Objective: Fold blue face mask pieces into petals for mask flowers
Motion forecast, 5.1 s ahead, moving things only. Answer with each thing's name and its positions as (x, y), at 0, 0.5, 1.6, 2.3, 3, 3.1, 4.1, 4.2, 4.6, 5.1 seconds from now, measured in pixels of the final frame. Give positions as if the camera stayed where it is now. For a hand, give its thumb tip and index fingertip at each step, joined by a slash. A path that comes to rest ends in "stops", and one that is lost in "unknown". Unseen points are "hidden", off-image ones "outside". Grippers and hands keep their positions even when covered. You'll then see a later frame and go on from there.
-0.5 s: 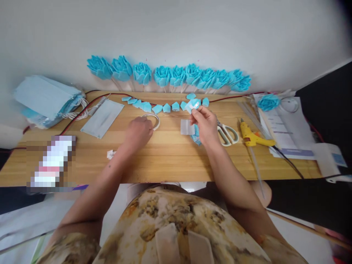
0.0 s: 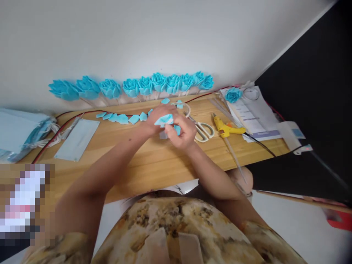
folded blue mask petal: (164, 120) (184, 97) (148, 133) (144, 141) stops
thin white tape roll: (168, 122) (201, 112) stops
blue and white rectangular mask piece: (163, 135) (163, 135) (163, 135) (168, 131) (154, 127) (150, 126) (158, 121) (153, 123) (149, 126) (146, 122)
right hand: (164, 123)/(167, 129) (178, 104)/(175, 111) (153, 130)/(149, 124) (173, 121)/(171, 121) (159, 123)/(158, 126) (151, 132)/(152, 134) (159, 124)/(158, 124) (158, 125)/(156, 127) (153, 130)/(148, 125) (153, 126)/(152, 112)

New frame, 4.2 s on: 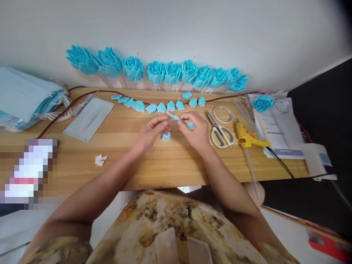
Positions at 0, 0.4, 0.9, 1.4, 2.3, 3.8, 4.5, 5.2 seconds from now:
blue and white rectangular mask piece: (173, 117) (167, 119) (166, 115) (167, 114) (169, 117) stops
left hand: (168, 121)/(169, 119) (173, 127)/(173, 120) (165, 118)/(166, 111) (167, 118)/(168, 107) (166, 120)/(166, 107) (167, 121)/(164, 126) (170, 123)/(168, 131) (174, 126)/(169, 129)
right hand: (180, 121)/(178, 122) (172, 125)/(168, 119) (176, 121)/(177, 105) (173, 124)/(176, 106) (174, 122)/(175, 109) (176, 126)/(169, 122) (173, 124)/(175, 125) (173, 123)/(174, 114)

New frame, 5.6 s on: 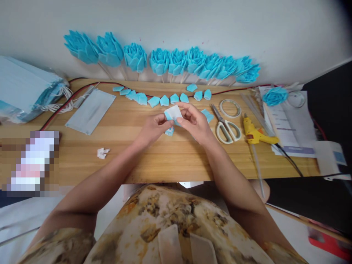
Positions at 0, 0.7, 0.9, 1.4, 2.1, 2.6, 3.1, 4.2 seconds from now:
blue and white rectangular mask piece: (173, 114) (180, 113) (183, 109) (187, 102) (187, 103) (177, 112) (178, 111) (175, 126)
left hand: (176, 121)/(171, 125) (173, 115)/(171, 119) (169, 115)/(170, 108) (57, 165)/(18, 154) (58, 156)/(25, 145) (159, 136)/(160, 122) (175, 113)/(172, 118) (175, 121)/(171, 127)
right hand: (175, 119)/(174, 105) (175, 122)/(177, 107) (177, 118)/(182, 102) (182, 110)/(184, 102) (180, 110)/(184, 103) (173, 120)/(174, 105) (173, 121)/(173, 106) (178, 121)/(175, 122)

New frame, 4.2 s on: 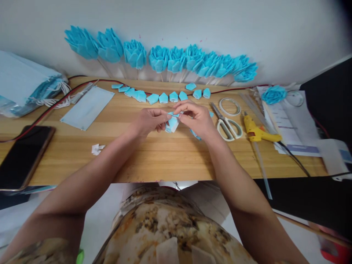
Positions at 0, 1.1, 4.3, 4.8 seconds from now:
blue and white rectangular mask piece: (174, 121) (173, 115) (176, 110) (182, 107)
right hand: (177, 116)/(174, 117) (170, 116)/(172, 119) (178, 111)/(182, 119) (184, 107)/(187, 115)

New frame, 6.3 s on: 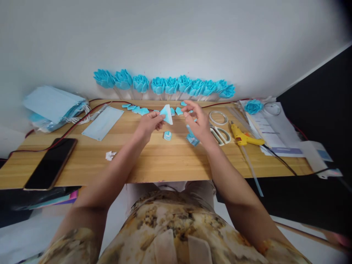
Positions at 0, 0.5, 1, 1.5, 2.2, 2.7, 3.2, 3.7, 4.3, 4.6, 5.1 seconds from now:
blue and white rectangular mask piece: (167, 114) (166, 114) (169, 116) (169, 117) (170, 118) (171, 125) (170, 125) (171, 124) (170, 122) stops
left hand: (168, 115)/(163, 120) (167, 117)/(162, 121) (170, 120)/(165, 125) (171, 121)/(166, 126) (173, 122)/(167, 125) (173, 128)/(169, 129) (171, 125)/(168, 126) (175, 122)/(168, 126) (172, 122)/(167, 125) stops
right hand: (184, 113)/(181, 103) (170, 121)/(168, 123) (172, 121)/(174, 123) (173, 121)/(175, 122) (171, 123)/(169, 115) (171, 124)/(171, 123) (174, 122)/(168, 124) (175, 122)/(168, 124) (174, 118)/(174, 123) (172, 123)/(175, 124) (173, 122)/(176, 125)

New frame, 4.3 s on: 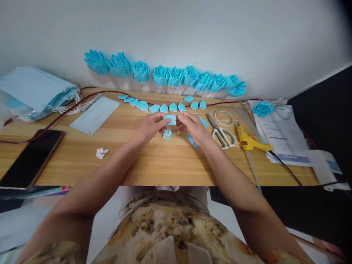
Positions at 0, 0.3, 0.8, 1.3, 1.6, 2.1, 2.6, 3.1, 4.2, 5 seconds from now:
thin white tape roll: (223, 117) (223, 117) (223, 117) (223, 117) (223, 117) (223, 117) (223, 117) (223, 117) (227, 115) (189, 124)
blue and white rectangular mask piece: (171, 120) (170, 119) (170, 118) (170, 120) (172, 119) (171, 119) (169, 120) (170, 121) (166, 116) (179, 133)
left hand: (173, 120)/(167, 123) (171, 118)/(168, 122) (171, 119)/(168, 122) (171, 120)/(168, 122) (171, 118)/(168, 122) (174, 119)/(169, 123) (173, 123)/(168, 125) (172, 124)/(167, 126) (167, 118)/(164, 121) (181, 135)/(177, 136)
right hand: (176, 116)/(176, 122) (174, 121)/(176, 122) (175, 121)/(177, 123) (174, 118)/(174, 123) (173, 119)/(177, 123) (175, 120)/(177, 123) (172, 120)/(174, 123) (173, 122)/(175, 124) (226, 121)/(225, 122) (214, 126)/(207, 121)

